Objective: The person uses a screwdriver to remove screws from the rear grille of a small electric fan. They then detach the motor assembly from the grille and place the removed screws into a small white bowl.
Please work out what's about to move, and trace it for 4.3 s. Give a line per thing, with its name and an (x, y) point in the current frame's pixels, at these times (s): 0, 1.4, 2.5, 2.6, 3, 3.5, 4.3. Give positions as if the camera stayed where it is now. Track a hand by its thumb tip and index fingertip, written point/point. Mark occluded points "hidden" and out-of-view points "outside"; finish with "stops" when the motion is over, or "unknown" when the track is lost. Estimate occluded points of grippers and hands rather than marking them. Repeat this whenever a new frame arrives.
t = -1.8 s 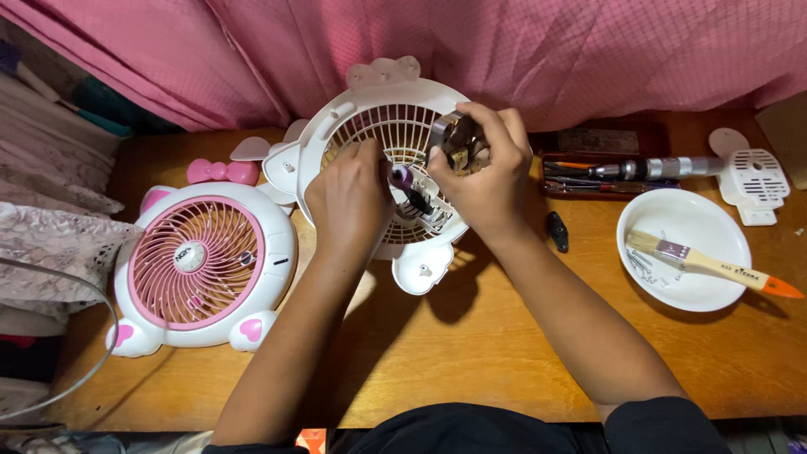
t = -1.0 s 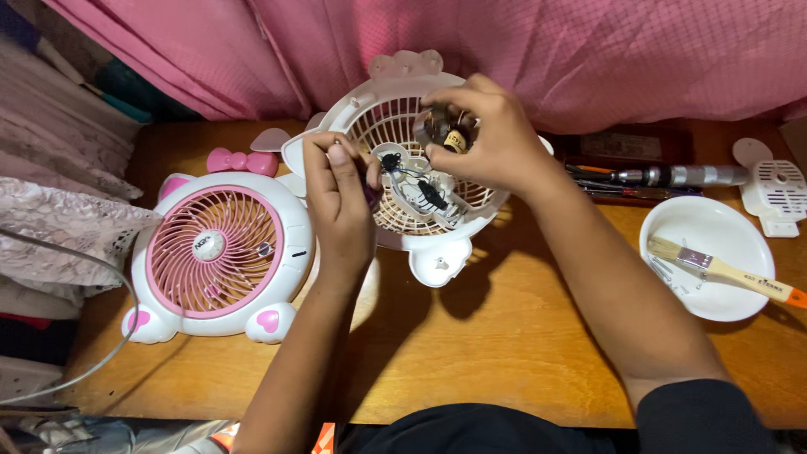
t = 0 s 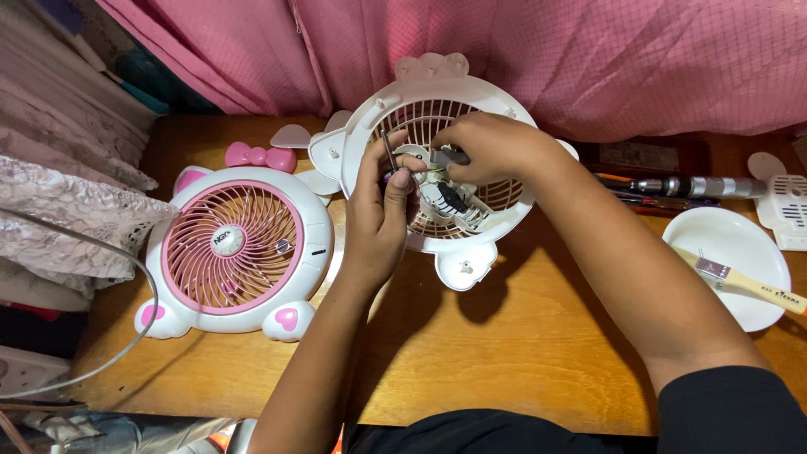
metal motor stator with coil: (450, 156) (472, 167) stops
purple rotor with metal shaft: (395, 178) (407, 174) (598, 259) (615, 264) (582, 270) (570, 269) (565, 270)
black bearing bracket: (451, 197) (518, 142) (618, 207) (626, 214) (621, 243) (627, 241) (619, 247)
left hand: (405, 170)/(402, 133) (428, 181)/(416, 144) (600, 282)/(617, 243) (618, 285)/(627, 242) (593, 287)/(585, 258) (581, 287)/(575, 260) (575, 290)/(569, 263)
right hand: (453, 174)/(438, 146) (519, 146)/(530, 137) (622, 217)/(622, 179) (627, 222)/(618, 193) (625, 233)/(619, 223) (611, 261)/(624, 236) (621, 240)/(621, 219)

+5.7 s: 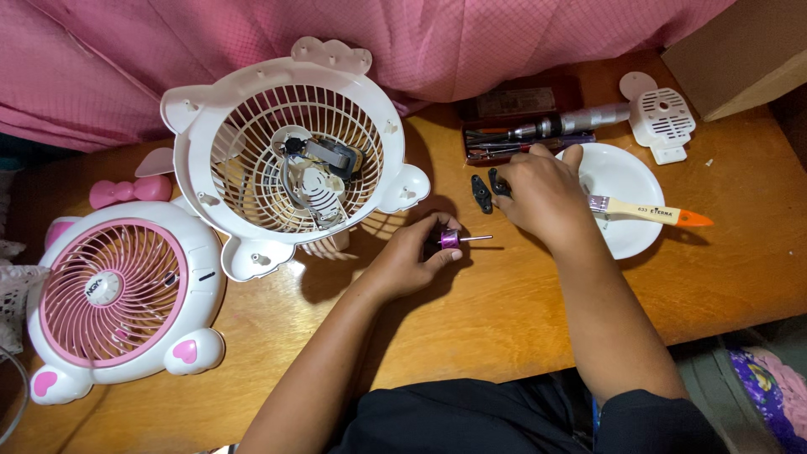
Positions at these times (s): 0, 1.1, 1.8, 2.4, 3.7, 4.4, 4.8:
white rear fan grille housing: (294, 150) (294, 150) (294, 150) (294, 150) (287, 158) (250, 108) (243, 90)
purple rotor with metal shaft: (449, 238) (450, 237) (452, 234) (446, 232) (441, 254) (437, 259) (433, 266)
paintbrush with orange-tipped handle: (634, 211) (634, 211) (634, 200) (643, 192) (393, 117) (384, 104) (375, 114)
left hand: (461, 256)/(455, 228) (460, 255)/(455, 227) (463, 250)/(455, 224) (456, 244)/(453, 225) (445, 259)/(440, 250) (439, 262)/(434, 256) (434, 269)/(433, 265)
right hand: (500, 204)/(504, 189) (513, 180)/(508, 166) (587, 199)/(588, 173) (613, 202)/(612, 190) (373, 139)/(375, 126) (359, 105)/(372, 115) (355, 99)/(367, 93)

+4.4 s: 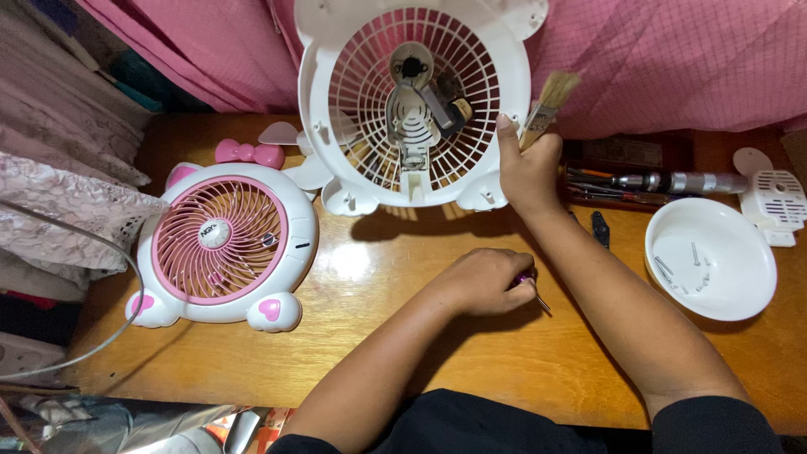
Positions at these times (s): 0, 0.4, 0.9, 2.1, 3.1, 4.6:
white rear fan grille housing: (414, 98) (416, 81) (403, 101) (411, 107) stops
purple rotor with metal shaft: (526, 281) (519, 287) (523, 284) (462, 223) (457, 227) (452, 221)
paintbrush with orange-tipped handle: (536, 124) (526, 131) (505, 140) (507, 211) (513, 247) (519, 239)
left hand: (530, 285)/(522, 278) (523, 290)/(517, 286) (525, 289)/(517, 282) (476, 232)/(463, 216) (468, 242)/(452, 219) (463, 231)/(451, 215)
right hand: (498, 119)/(501, 131) (497, 113)/(506, 111) (484, 120)/(510, 116) (511, 229)/(515, 209) (495, 240)/(494, 237) (503, 235)/(505, 229)

